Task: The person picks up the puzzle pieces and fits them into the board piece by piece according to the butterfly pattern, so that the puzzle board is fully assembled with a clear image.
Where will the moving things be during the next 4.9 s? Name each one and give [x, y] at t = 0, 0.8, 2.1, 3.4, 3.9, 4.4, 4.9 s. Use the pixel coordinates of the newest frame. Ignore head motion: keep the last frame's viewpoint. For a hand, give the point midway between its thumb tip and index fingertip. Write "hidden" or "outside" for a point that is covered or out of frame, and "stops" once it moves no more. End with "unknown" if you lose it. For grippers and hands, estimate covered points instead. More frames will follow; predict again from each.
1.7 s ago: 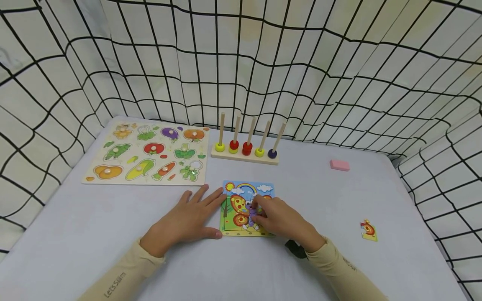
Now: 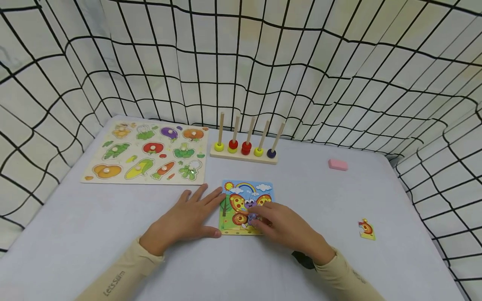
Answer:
right hand: [240, 219] [273, 208] [319, 212] [349, 221] [349, 221] [352, 224] [350, 228]

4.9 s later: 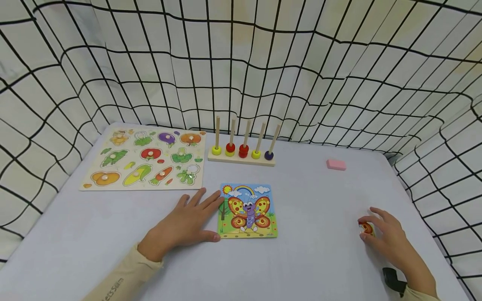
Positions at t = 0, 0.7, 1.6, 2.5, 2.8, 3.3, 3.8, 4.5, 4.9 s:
butterfly wing jigsaw piece: [367, 227] [367, 227] [367, 227] [369, 228] [370, 229] [369, 227] [368, 228] [361, 224] [345, 221]
right hand: [349, 227] [349, 228] [349, 228] [349, 229] [352, 229] [360, 224] [361, 224] [355, 221] [337, 217]

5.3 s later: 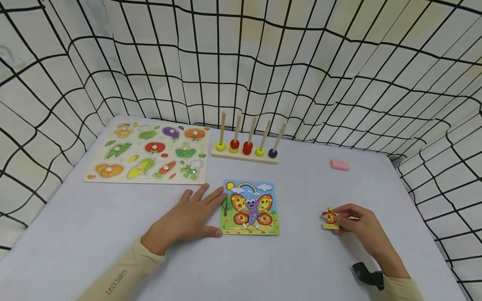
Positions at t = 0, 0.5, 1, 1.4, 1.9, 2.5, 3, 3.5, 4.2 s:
butterfly wing jigsaw piece: [331, 218] [319, 217] [314, 214] [306, 212] [297, 211] [283, 213] [274, 216] [268, 217] [266, 219]
right hand: [323, 214] [311, 211] [306, 209] [301, 209] [292, 208] [277, 210] [269, 212] [263, 213] [258, 214]

